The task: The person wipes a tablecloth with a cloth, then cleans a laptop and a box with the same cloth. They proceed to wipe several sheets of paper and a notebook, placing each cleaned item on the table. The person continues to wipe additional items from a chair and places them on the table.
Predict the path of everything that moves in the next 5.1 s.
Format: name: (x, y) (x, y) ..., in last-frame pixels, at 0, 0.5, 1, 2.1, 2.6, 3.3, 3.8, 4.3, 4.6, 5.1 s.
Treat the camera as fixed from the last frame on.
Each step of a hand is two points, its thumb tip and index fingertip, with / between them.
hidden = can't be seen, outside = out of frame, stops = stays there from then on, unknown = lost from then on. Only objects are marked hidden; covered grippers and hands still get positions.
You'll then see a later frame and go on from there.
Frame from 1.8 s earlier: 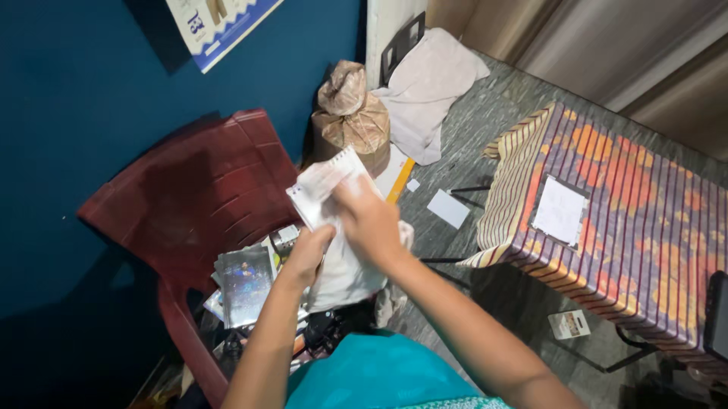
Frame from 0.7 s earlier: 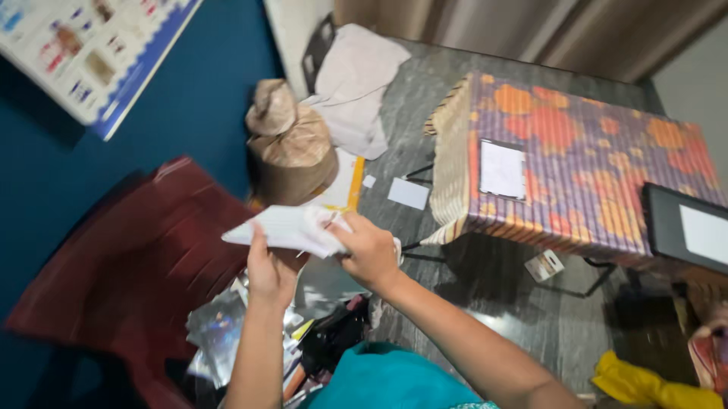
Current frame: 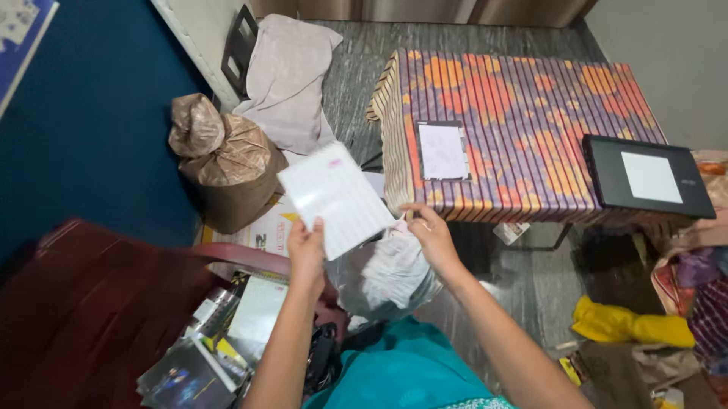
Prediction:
white spiral notepad: (336, 200) (426, 162) (435, 150) (431, 141) stops
white wiping cloth: (392, 270) (446, 228) (450, 208) (446, 224) (432, 224) (293, 298) (315, 323) (297, 323) (303, 328) (266, 331)
dark booklet with portrait cover: (184, 381) (184, 381) (184, 381) (184, 381) (184, 381) (184, 381) (184, 381) (198, 368) (195, 364) (217, 363)
left hand: (319, 221)/(319, 213) (400, 176)/(398, 168) (414, 164)/(410, 160) (434, 182)/(426, 156) (407, 193)/(410, 187) (242, 312)/(246, 310) (247, 372)/(248, 373) (226, 387)/(188, 406) (226, 385)/(196, 402) (228, 380)/(211, 373)
right hand: (411, 224)/(402, 216) (458, 182)/(455, 182) (457, 173)/(462, 172) (447, 206)/(443, 171) (415, 203)/(410, 188) (276, 288)/(272, 274) (296, 321)/(293, 314) (287, 317)/(288, 310) (299, 326)/(301, 315) (270, 322)/(268, 311)

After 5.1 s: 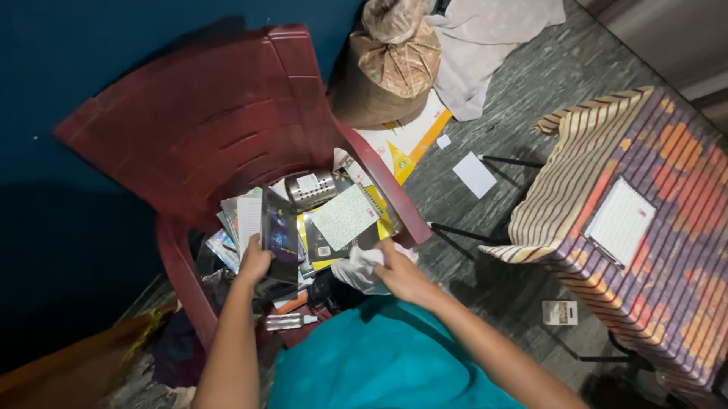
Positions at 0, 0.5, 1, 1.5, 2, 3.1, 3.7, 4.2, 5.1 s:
white wiping cloth: (364, 270) (379, 264) (406, 299) (449, 258) (463, 279) (497, 325) (473, 309) (488, 317) (478, 280)
dark booklet with portrait cover: (279, 236) (405, 201) (424, 212) (428, 204) (456, 216) (515, 307) (525, 295) (527, 289) (442, 280)
left hand: (270, 253)/(260, 233) (370, 263)/(376, 214) (347, 235)/(372, 204) (379, 221)/(386, 191) (377, 195)/(430, 189) (371, 214)/(465, 225) (485, 333)/(468, 288) (459, 306)/(446, 284) (405, 264)/(399, 233)
right hand: (374, 268)/(376, 255) (381, 244)/(365, 223) (384, 261)/(385, 248) (432, 222)/(437, 198) (472, 243)/(475, 217) (486, 347)/(471, 336) (458, 294)/(437, 273) (486, 281)/(457, 265) (470, 190)/(449, 166)

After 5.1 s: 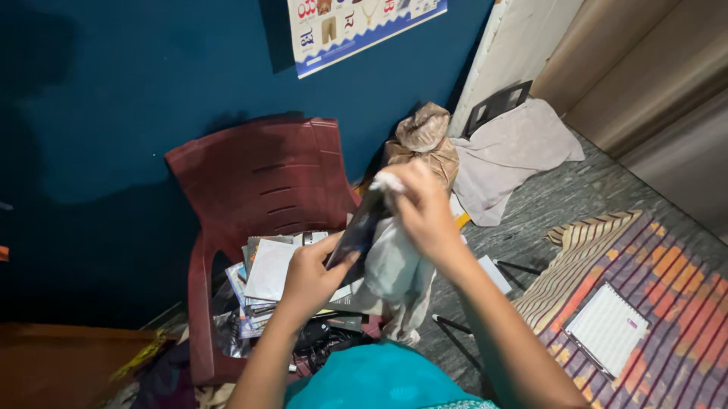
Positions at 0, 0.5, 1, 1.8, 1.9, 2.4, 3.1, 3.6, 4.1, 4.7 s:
white wiping cloth: (396, 256) (378, 275) (359, 296) (374, 277) (363, 281) (381, 261) (377, 267) (363, 269) (378, 257) (362, 274)
dark booklet with portrait cover: (359, 231) (360, 229) (385, 222) (337, 230) (353, 219) (334, 225) (367, 222) (347, 206) (339, 229) (360, 217)
left hand: (355, 255)/(354, 233) (364, 254)/(364, 249) (360, 248)/(362, 244) (346, 251)/(350, 243) (341, 247)/(343, 241) (343, 247)/(344, 237) (355, 246)/(352, 232) (339, 232)/(338, 226) (341, 234)/(340, 226) (328, 248)/(330, 247)
right hand: (393, 193)/(377, 173) (374, 234)/(359, 211) (349, 261)/(327, 235) (364, 222)/(350, 193) (340, 257)/(321, 229) (374, 193)/(365, 187) (376, 211)/(365, 195) (345, 203)/(329, 192) (370, 200)/(354, 184) (342, 231)/(330, 213)

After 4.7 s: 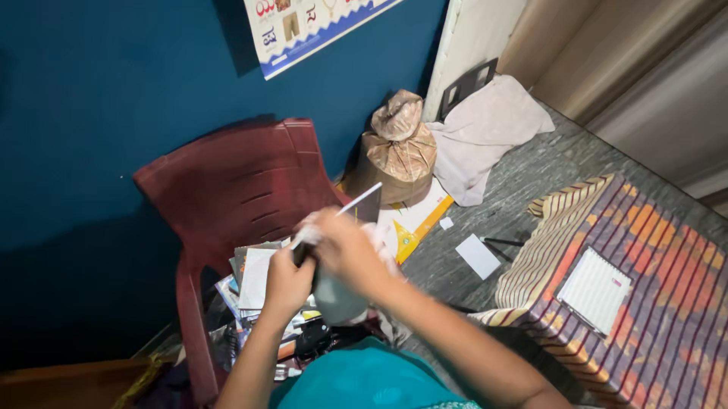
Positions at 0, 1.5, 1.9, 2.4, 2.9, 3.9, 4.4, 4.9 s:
white wiping cloth: (344, 284) (385, 275) (395, 268) (399, 264) (391, 266) (391, 258) (369, 255) (391, 251)
dark booklet with portrait cover: (341, 225) (358, 239) (359, 238) (361, 235) (354, 238) (364, 244) (343, 241) (355, 238)
left hand: (312, 259)/(315, 257) (353, 260)/(355, 247) (359, 258)/(355, 251) (362, 259)/(357, 260) (359, 257)/(356, 257) (361, 287)/(369, 246) (355, 264)/(355, 252) (357, 259)/(358, 254)
right hand: (320, 243)/(306, 226) (374, 215)/(367, 202) (393, 203)/(387, 192) (396, 197)/(391, 186) (390, 199)/(384, 183) (394, 184)/(385, 182) (362, 210)/(364, 186) (385, 181)/(379, 172)

